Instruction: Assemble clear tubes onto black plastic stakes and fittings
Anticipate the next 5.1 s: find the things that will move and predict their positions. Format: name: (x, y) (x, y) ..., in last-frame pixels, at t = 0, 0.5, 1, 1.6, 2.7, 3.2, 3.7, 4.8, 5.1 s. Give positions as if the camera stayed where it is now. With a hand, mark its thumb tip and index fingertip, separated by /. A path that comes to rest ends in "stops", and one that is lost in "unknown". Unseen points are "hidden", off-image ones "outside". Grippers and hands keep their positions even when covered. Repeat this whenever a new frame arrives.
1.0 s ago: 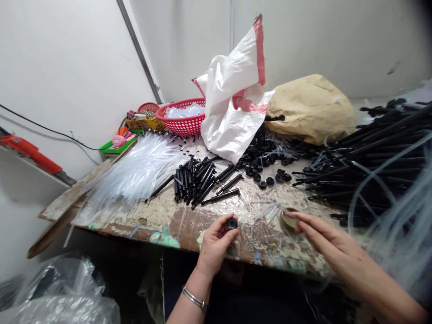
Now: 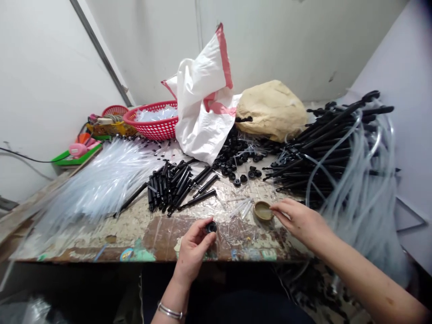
round black plastic fitting: (211, 228) (210, 233) (207, 228) (203, 227) (205, 231) (208, 233) (209, 232) (198, 221) (194, 218)
long clear tube: hidden hidden hidden (254, 239) (247, 245) (254, 255) (264, 279) (243, 256) (223, 255)
left hand: (212, 235)/(210, 220) (217, 238)/(214, 226) (209, 233)/(209, 219) (202, 231)/(203, 220) (205, 236)/(205, 223) (209, 240)/(209, 226) (212, 239)/(211, 225) (196, 221)/(199, 213) (194, 217)/(196, 209)
right hand: (274, 211)/(270, 211) (272, 213)/(269, 213) (271, 215)/(268, 214) (233, 228)/(226, 228) (224, 232)/(218, 232) (222, 232)/(221, 238) (220, 234)/(218, 240) (238, 240)/(232, 239) (244, 210)/(239, 215)

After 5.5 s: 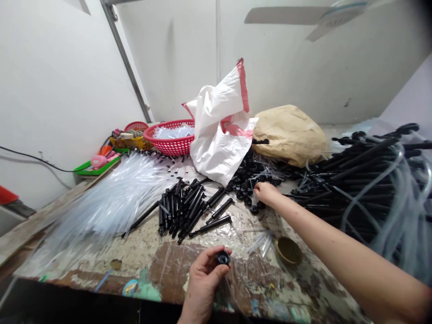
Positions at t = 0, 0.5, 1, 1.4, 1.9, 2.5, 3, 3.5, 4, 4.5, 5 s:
round black plastic fitting: (223, 258) (224, 261) (227, 264) (230, 265) (231, 265) (233, 270) (232, 271) (229, 268) (210, 253) (219, 263) (223, 267)
long clear tube: (240, 308) (238, 311) outside outside outside outside outside outside (254, 314) (277, 294) (275, 299)
short clear tube: (255, 195) (262, 177) (302, 242) (296, 247) (294, 246) (244, 267) (237, 265) (215, 242) (197, 223) (193, 257) (194, 268)
left hand: (227, 265)/(223, 250) (228, 267)/(224, 249) (233, 275)/(229, 253) (232, 275)/(228, 251) (234, 277)/(230, 254) (238, 285)/(234, 259) (237, 285)/(233, 260) (233, 277)/(229, 256) (208, 254)/(209, 243) (217, 266)/(217, 252) (225, 270)/(223, 257)
right hand: (251, 190)/(252, 191) (260, 183)/(258, 186) (312, 247)/(300, 241) (303, 250)/(303, 253) (303, 245)/(305, 252) (247, 266)/(247, 267) (240, 264)/(244, 271) (230, 259)/(232, 262) (231, 291)/(225, 281) (245, 269)/(239, 268) (267, 194)/(264, 196)

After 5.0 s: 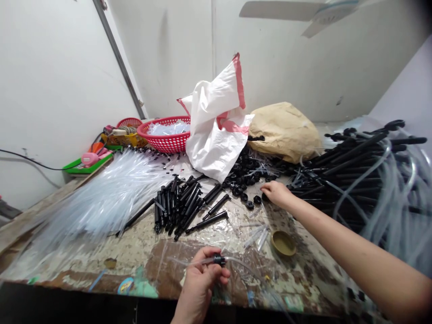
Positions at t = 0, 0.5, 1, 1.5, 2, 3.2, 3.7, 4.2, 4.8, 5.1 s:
long clear tube: (270, 290) (265, 286) (261, 282) (265, 286) (281, 308) (272, 303) (281, 304) outside outside outside
short clear tube: (190, 264) (194, 254) (196, 255) (194, 256) (195, 260) stops
black plastic stake: (207, 222) (207, 222) (207, 222) (207, 222) (207, 222) (224, 211) (277, 248) outside (319, 256) (329, 257)
right hand: (263, 190)/(260, 192) (255, 180)/(252, 179) (251, 182)/(250, 184) (250, 185)/(248, 188) (256, 191)/(254, 196) (240, 218)/(239, 214) unknown

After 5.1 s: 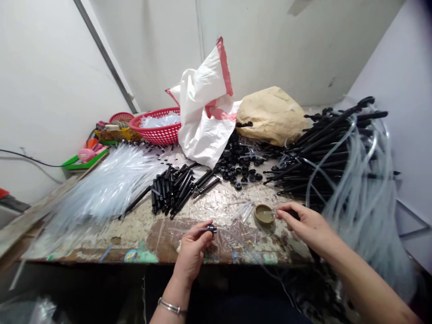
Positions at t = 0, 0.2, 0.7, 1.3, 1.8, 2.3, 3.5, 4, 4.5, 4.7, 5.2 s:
long clear tube: (269, 273) (270, 273) (275, 279) (273, 284) (270, 283) hidden (325, 153) hidden hidden hidden hidden
short clear tube: (187, 230) (194, 234) (192, 237) (192, 238) (191, 238) (190, 233) hidden hidden hidden hidden hidden
black plastic stake: (297, 219) (290, 252) (257, 250) (248, 243) (242, 237) (238, 242) (361, 116) hidden hidden hidden hidden
long black plastic stake: (136, 202) (136, 202) (136, 202) (136, 202) (136, 202) (136, 202) (136, 202) (136, 202) (136, 202) (136, 202) (199, 213)
left hand: (212, 232)/(211, 223) (218, 232)/(215, 223) (214, 231)/(213, 222) (215, 233)/(214, 225) (213, 235)/(213, 226) (209, 230)/(208, 224) (212, 228)/(212, 221) (211, 230)/(214, 223) (210, 234)/(217, 237) (210, 238)/(219, 242) (209, 235)/(216, 231)
right hand: (278, 212)/(277, 213) (271, 216)/(266, 215) (236, 232)/(233, 231) (228, 232)/(227, 230) (220, 231)/(222, 232) (228, 234)/(223, 226) (379, 102)/(378, 112) (245, 160)/(241, 162) (148, 207)/(145, 206) (148, 200)/(139, 196) (172, 194)/(170, 196)

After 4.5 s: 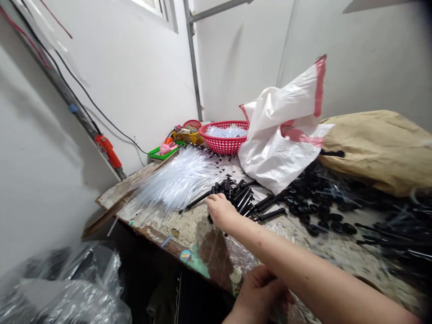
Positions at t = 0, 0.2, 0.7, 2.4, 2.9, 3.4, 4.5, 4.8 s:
long black plastic stake: (196, 202) (196, 202) (259, 239) (262, 235) stops
bunch of short black stakes: (235, 198) (235, 198) (231, 206) stops
bunch of clear black-tipped tubes: hidden hidden hidden (198, 183) (200, 181) (189, 154) (206, 170) (209, 174)
left hand: (288, 280)/(293, 288) (287, 285)/(294, 294) (283, 279)/(287, 275) unknown
right hand: (209, 211)/(205, 208) (207, 202)/(200, 195) (232, 206)/(228, 206) (203, 183)/(201, 174) (199, 176)/(200, 172) (189, 144)/(186, 141) unknown

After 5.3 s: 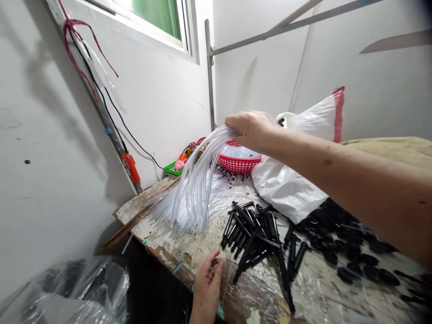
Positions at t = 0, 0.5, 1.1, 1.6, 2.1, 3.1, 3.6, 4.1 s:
bunch of clear black-tipped tubes: (215, 142) (226, 170) (232, 202) stops
long clear tube: hidden hidden hidden hidden hidden (353, 95) hidden outside
left hand: (222, 262)/(220, 252) (208, 264)/(204, 255) (208, 270)/(203, 260) (209, 273)/(206, 262) (209, 273)/(208, 266) unknown
right hand: (236, 136)/(232, 135) (245, 162)/(242, 162) (251, 193)/(245, 193) (235, 217)/(235, 212) (220, 222)/(220, 214) (357, 89)/(331, 99) unknown

